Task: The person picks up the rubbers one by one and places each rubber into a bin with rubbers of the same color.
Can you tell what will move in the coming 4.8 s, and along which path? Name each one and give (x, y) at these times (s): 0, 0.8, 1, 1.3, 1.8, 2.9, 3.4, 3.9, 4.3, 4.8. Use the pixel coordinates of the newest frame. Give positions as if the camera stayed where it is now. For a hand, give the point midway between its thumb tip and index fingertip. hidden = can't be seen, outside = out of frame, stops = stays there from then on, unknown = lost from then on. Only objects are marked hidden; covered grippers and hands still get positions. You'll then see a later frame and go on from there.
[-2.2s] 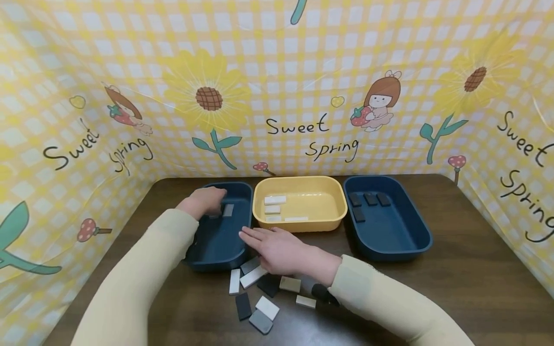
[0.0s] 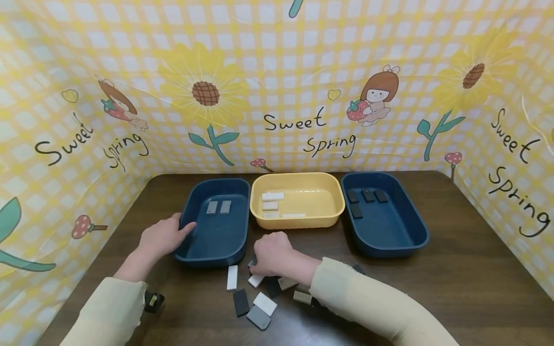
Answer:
gray rubber: (252, 263) (258, 224) (254, 212) (241, 200) (229, 209) hidden hidden (238, 203) stops
right hand: (251, 264) (253, 227) (248, 214) (233, 203) (222, 211) (228, 202) (225, 202) (234, 180) (250, 211) (255, 269)

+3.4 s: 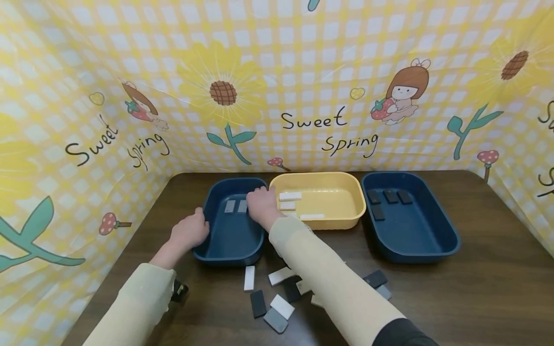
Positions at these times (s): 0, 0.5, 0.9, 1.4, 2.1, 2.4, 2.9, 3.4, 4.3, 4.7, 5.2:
long white rubber: (281, 275) (281, 275) (281, 275) (278, 278) (276, 278) (275, 279) (287, 257) (311, 215) (308, 213) (307, 212) (307, 208)
left hand: (195, 216) (194, 216) (194, 216) (194, 217) (194, 218) (194, 218) (195, 218) (221, 203) (263, 221) (264, 221) unknown
right hand: (242, 202) (251, 180) (266, 212) (272, 271) (272, 274) (269, 275) (279, 257) (303, 218) (303, 213) (304, 211) (303, 206)

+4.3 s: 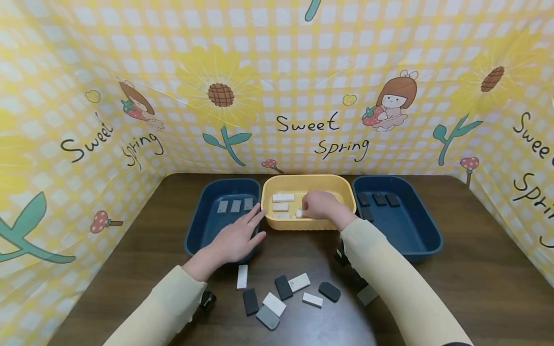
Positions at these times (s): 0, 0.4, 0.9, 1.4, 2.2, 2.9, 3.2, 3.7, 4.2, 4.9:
white rubber with a small mark: (299, 283) (299, 283) (299, 283) (299, 283) (299, 283) (299, 283) (293, 284) (293, 285) (295, 280) (294, 218)
right hand: (296, 213) (297, 212) (297, 207) (295, 206) (289, 204) (283, 262) (284, 282) (283, 284) (285, 280) (282, 220)

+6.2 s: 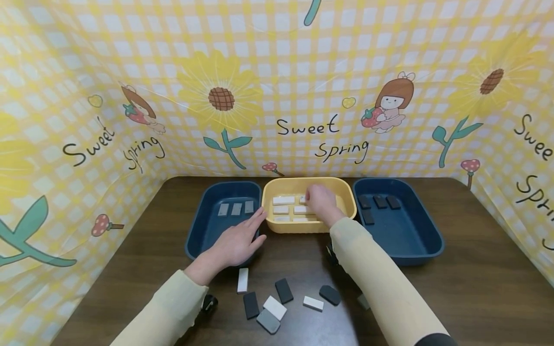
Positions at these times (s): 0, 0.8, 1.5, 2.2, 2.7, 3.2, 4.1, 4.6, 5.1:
rounded black rubber: (330, 295) (330, 295) (330, 295) (330, 295) (329, 294) (329, 292) (349, 255) (379, 215) (390, 210)
left hand: (258, 223) (258, 223) (258, 222) (258, 222) (258, 222) (258, 222) (258, 222) (267, 224) (327, 225)
right hand: (299, 200) (297, 197) (286, 203) (310, 265) (315, 297) (316, 296) (334, 257) (365, 217) (376, 216)

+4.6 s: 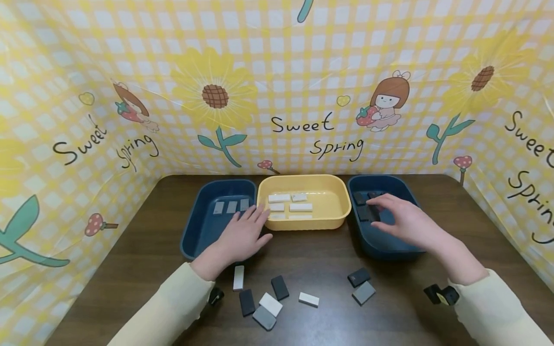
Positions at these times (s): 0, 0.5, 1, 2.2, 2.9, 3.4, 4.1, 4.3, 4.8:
rounded black rubber: (373, 211) (384, 206) (383, 216) stops
rectangular black rubber: (358, 277) (358, 277) (358, 277) (358, 277) (358, 277) (358, 277) (351, 279) stops
left hand: (263, 222) (323, 222) (346, 229) (345, 231) unknown
right hand: (359, 214) (370, 213) (370, 219) (368, 227) (372, 225) (361, 247) (339, 283) stops

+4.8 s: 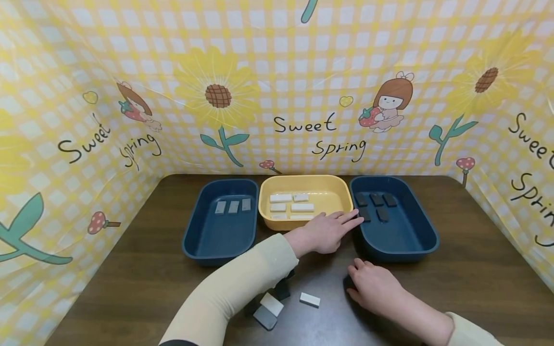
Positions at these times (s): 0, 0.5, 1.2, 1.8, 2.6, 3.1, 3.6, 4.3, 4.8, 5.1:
rectangular black rubber: (350, 282) (362, 271) (397, 219) (401, 219) (397, 213) stops
right hand: (340, 284) (349, 274) (380, 222) (386, 222) (388, 219) (387, 218) (384, 217) (367, 249) (352, 286) (350, 294)

